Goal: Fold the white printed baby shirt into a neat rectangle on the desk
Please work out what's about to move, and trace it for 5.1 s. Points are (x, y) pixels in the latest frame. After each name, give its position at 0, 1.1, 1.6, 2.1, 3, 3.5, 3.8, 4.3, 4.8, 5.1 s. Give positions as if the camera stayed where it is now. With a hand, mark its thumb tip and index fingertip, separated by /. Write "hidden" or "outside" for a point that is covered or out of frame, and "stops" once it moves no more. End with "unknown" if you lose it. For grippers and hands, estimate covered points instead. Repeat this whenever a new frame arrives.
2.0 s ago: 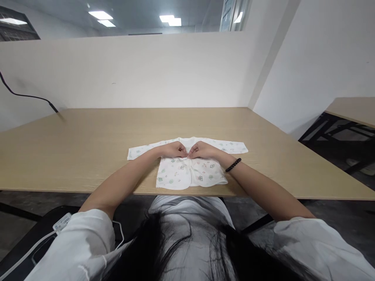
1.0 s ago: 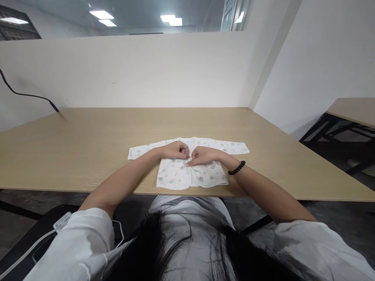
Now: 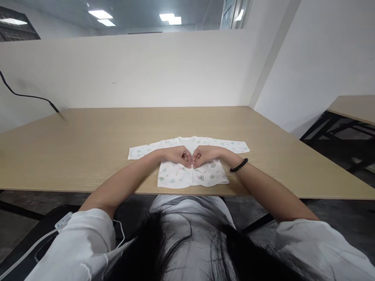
white printed baby shirt: (191, 167) (191, 166) (191, 160) (189, 161) (193, 165) (189, 164) (195, 162) (192, 162) (192, 182) (194, 184)
left hand: (191, 170)/(187, 167) (188, 166)/(187, 166) (172, 144)/(168, 142) (155, 141)/(152, 140) (135, 165)/(128, 165) (132, 152)/(123, 146) (177, 158)/(170, 142) (176, 203)/(179, 174) (157, 192)/(170, 189) (157, 187)/(165, 182)
right hand: (197, 169)/(196, 169) (196, 167)/(196, 166) (213, 143)/(215, 138) (227, 146)/(228, 144) (256, 166)/(262, 169) (211, 156)/(223, 132) (226, 157)/(228, 149) (213, 204)/(208, 173) (232, 196)/(218, 185) (231, 185)/(224, 184)

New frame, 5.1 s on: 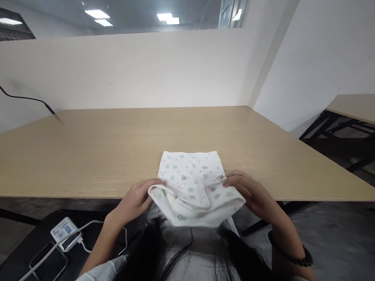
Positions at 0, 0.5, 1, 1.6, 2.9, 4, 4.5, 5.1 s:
white printed baby shirt: (193, 189) (189, 165) (191, 165) (193, 165) (192, 224) (195, 249) (192, 234) (176, 206)
left hand: (155, 192)/(164, 187) (165, 166)/(161, 153) (161, 163)/(166, 165) (194, 192)/(187, 164) (151, 237)/(156, 231) (187, 236)/(191, 237) (184, 203)/(183, 206) (153, 179)/(154, 179)
right hand: (232, 190)/(225, 188) (218, 169)/(217, 163) (220, 168)/(218, 166) (200, 188)/(204, 166) (245, 241)/(238, 230) (198, 238)/(197, 239) (223, 236)/(222, 236) (195, 218)/(196, 205)

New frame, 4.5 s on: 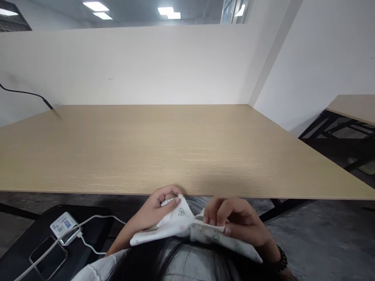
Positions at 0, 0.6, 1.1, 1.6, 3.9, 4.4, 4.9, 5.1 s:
white printed baby shirt: (190, 229) (175, 201) (187, 214) (182, 218) (210, 175) (186, 158) (186, 160) (186, 161)
left hand: (183, 199)/(181, 202) (153, 175)/(154, 175) (184, 214)/(180, 201) unknown
right hand: (221, 231)/(219, 231) (193, 214)/(195, 201) (189, 197)/(192, 198) (195, 206)/(184, 212) unknown

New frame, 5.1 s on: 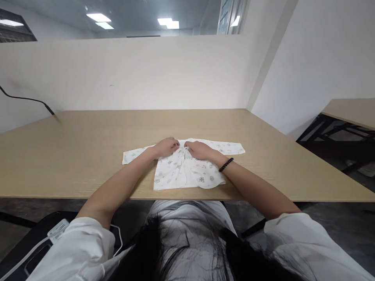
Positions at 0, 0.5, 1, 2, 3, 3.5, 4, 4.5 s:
left hand: (179, 147)/(179, 146) (183, 150)/(183, 151) (184, 150)/(184, 153) (183, 151)/(184, 150) (185, 161)/(182, 161) (183, 161)/(180, 161) (183, 159)/(175, 159) (185, 158)/(179, 158)
right hand: (190, 151)/(185, 149) (189, 149)/(188, 148) (186, 150)/(187, 148) (184, 162)/(191, 161) (191, 159)/(188, 160) (186, 158)/(186, 158) (187, 158)/(187, 161) (185, 163)/(196, 160)

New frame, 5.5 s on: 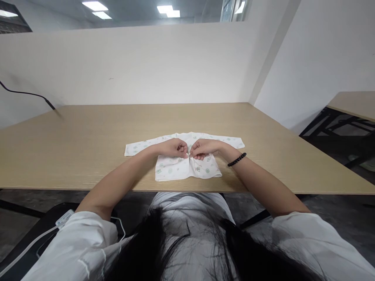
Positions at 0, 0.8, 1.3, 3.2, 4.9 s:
white printed baby shirt: (187, 161) (188, 163) (188, 162) (184, 149) (195, 132)
left hand: (189, 160)/(183, 158) (186, 163)/(182, 161) (188, 164)/(182, 161) (152, 130)/(151, 130) (106, 100)/(97, 95)
right hand: (191, 159)/(194, 158) (191, 161)/(191, 162) (195, 162)/(191, 162) (222, 131)/(227, 131) (293, 93)/(299, 98)

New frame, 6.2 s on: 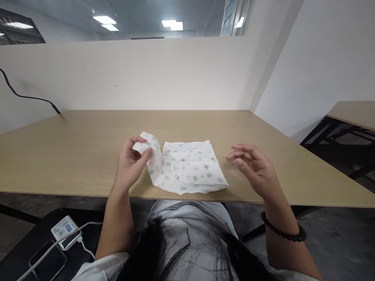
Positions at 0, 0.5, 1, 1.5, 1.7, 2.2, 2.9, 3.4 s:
white printed baby shirt: (186, 167) (190, 167) (190, 184) (188, 159) (188, 162) (189, 164) (191, 172) (192, 208)
left hand: (153, 150)/(146, 144) (174, 200)/(177, 170) (159, 199)/(172, 190) (167, 156)/(158, 149) (168, 164)/(165, 155) (175, 166)/(170, 152) (170, 199)/(171, 176) (155, 224)/(161, 222)
right hand: (235, 161)/(233, 149) (221, 185)/(218, 168) (227, 199)/(214, 192) (214, 158)/(222, 147) (214, 168)/(214, 160) (202, 174)/(205, 159) (211, 203)/(212, 174) (235, 221)/(227, 219)

